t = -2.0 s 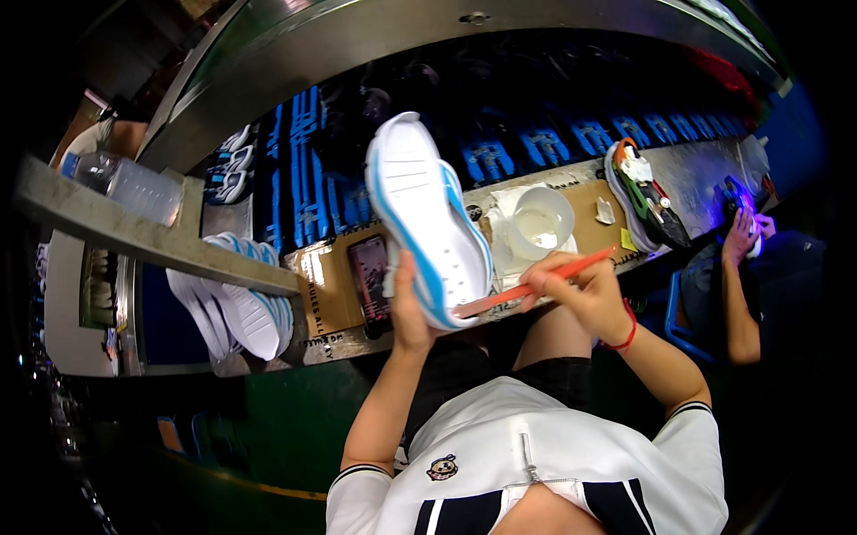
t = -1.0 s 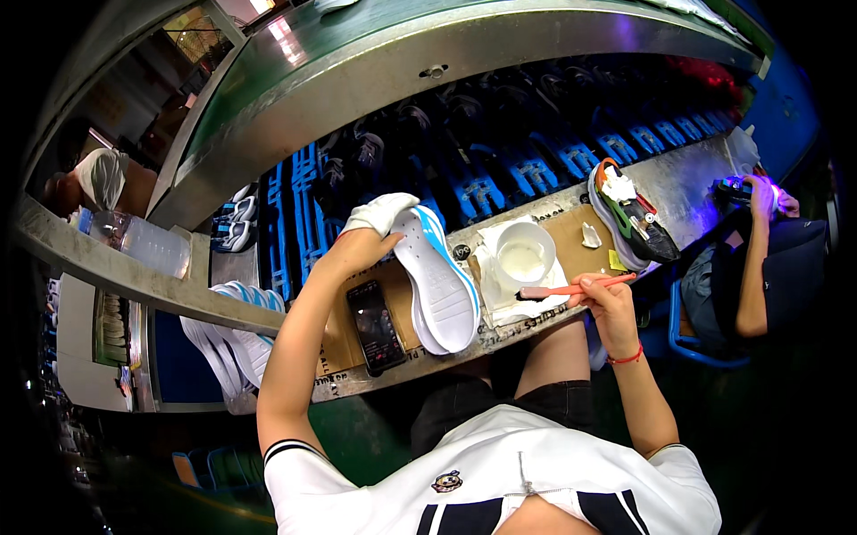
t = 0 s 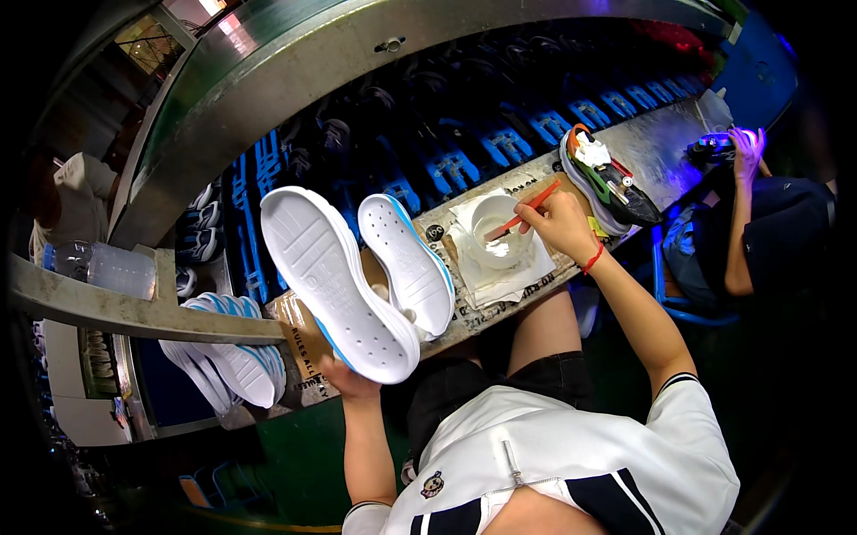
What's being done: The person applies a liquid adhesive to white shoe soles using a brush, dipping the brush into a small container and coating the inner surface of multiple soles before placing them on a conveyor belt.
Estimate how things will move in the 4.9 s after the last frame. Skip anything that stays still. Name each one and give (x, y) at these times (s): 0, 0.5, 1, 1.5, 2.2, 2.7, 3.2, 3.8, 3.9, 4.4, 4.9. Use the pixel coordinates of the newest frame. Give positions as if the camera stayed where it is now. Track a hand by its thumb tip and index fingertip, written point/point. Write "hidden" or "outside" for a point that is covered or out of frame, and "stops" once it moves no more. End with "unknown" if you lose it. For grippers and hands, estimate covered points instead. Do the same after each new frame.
orange-handled brush: (524, 213) (508, 213) (470, 222) (520, 215) (527, 170) (514, 272) (521, 178) (511, 296) (513, 251) (530, 172) (502, 290)
white shoe sole with blue trim: (336, 285) (419, 301) (443, 317) (434, 279) (457, 299) (413, 258) (455, 287) (400, 256) (437, 270) (467, 302) (386, 254)
left hand: (320, 356)/(348, 292) (374, 319)/(432, 304) (395, 309)/(454, 306) (395, 299)/(438, 278) (413, 308)/(465, 296) (392, 285)/(424, 258) (415, 303)/(455, 280) (379, 290)/(416, 264) (402, 291)/(439, 267) (415, 316)/(457, 294) (369, 285)/(392, 257)
right hand: (522, 209)/(524, 214) (517, 196)/(505, 206) (467, 239)/(457, 232) (520, 212)/(512, 209) (527, 167)/(521, 166) (516, 270)/(506, 268) (525, 170)/(515, 174) (515, 287)/(506, 290) (518, 237)/(506, 248) (533, 163)/(521, 167) (505, 292)/(495, 285)

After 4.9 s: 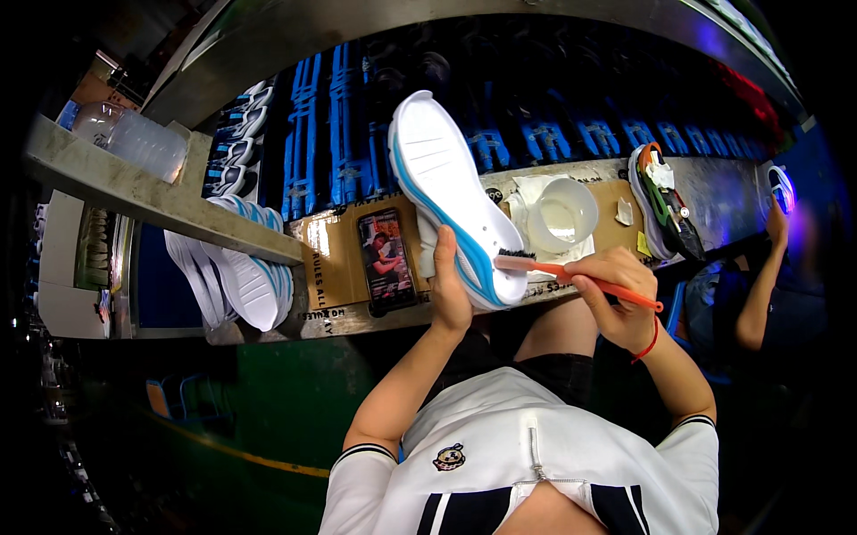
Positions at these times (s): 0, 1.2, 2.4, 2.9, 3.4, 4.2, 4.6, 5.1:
orange-handled brush: (578, 277) (579, 265) (579, 278) (606, 190) (562, 297) (555, 283) (604, 159) (642, 225)
white shoe sole with blue trim: (455, 203) (478, 226) (477, 234) (501, 282) (447, 227) (441, 222) (488, 269) hidden
left hand: (433, 230)/(460, 209) (452, 248)/(484, 235) (448, 248)/(480, 230) (457, 278)/(508, 274) (418, 249)/(451, 225) (417, 263)/(439, 237) (440, 285)/(481, 277) outside
right hand: (579, 280)/(574, 269) (581, 266)/(575, 258) (587, 272)/(573, 272) (609, 184)/(597, 179) (568, 290)/(554, 287) (564, 269)/(550, 280) (612, 149)/(595, 153) (659, 219)/(639, 215)

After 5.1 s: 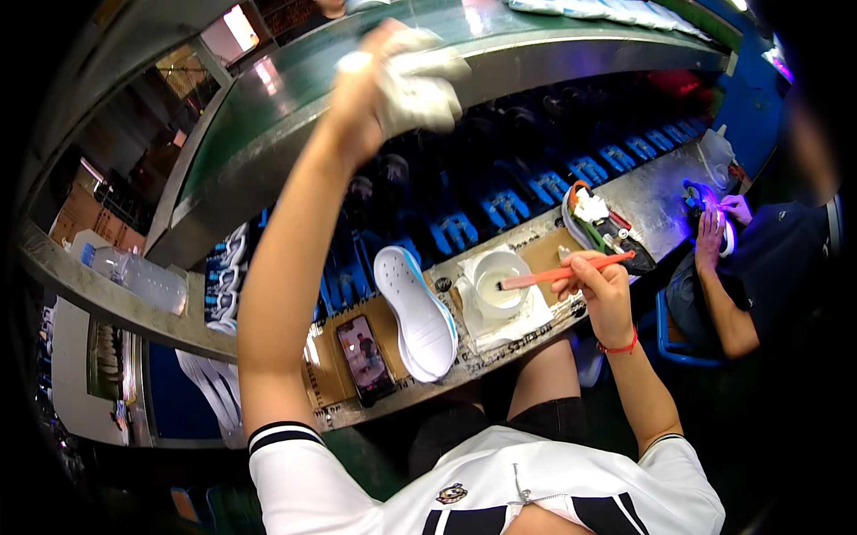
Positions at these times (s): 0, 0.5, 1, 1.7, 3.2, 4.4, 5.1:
orange-handled brush: (566, 272) (553, 314) (546, 277) (538, 252) (507, 314) (505, 237) (482, 364)
white shoe sole with blue trim: (416, 312) (413, 314) (352, 311) (400, 327) (446, 342) (446, 343) (379, 306)
left hand: (395, 30)/(430, 38) (390, 257)/(397, 237) (344, 381)/(336, 340) (369, 370)/(409, 336) (410, 357)/(457, 344) (405, 357)/(458, 347) (372, 339)/(386, 317)
right hand: (580, 260)/(562, 263) (562, 305)/(549, 309) (547, 269)/(537, 273) (535, 248)/(531, 253) (514, 305)/(505, 311) (510, 229)/(500, 236) (479, 367)/(470, 364)

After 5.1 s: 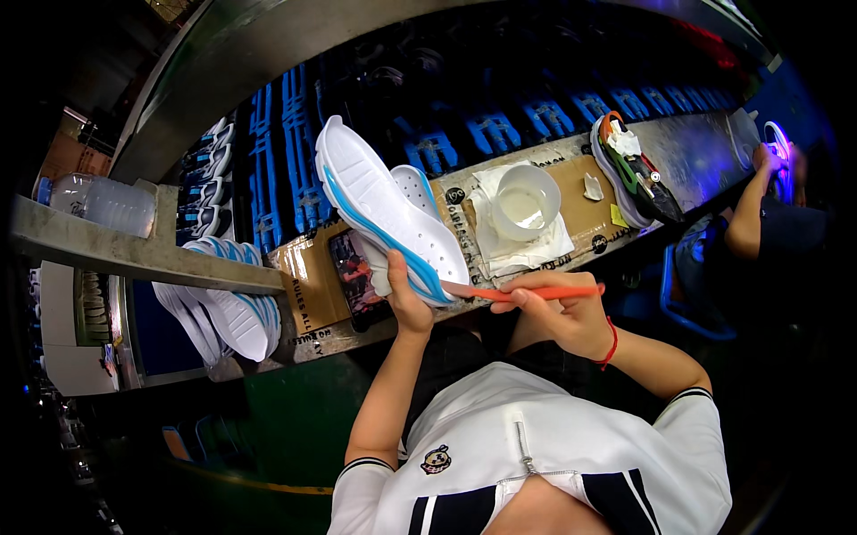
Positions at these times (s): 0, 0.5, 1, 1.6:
orange-handled brush: (522, 294) (536, 150) (544, 164) (564, 218)
white shoe sole with blue trim: (391, 214) (459, 277) (444, 284) (450, 235)
left hand: (383, 253)/(399, 227) (410, 293)/(461, 283) (389, 298)/(466, 286) (411, 278)/(455, 252)
right hand: (519, 297)/(507, 293) (546, 136)/(529, 146) (546, 159)/(534, 159) (577, 210)/(560, 207)

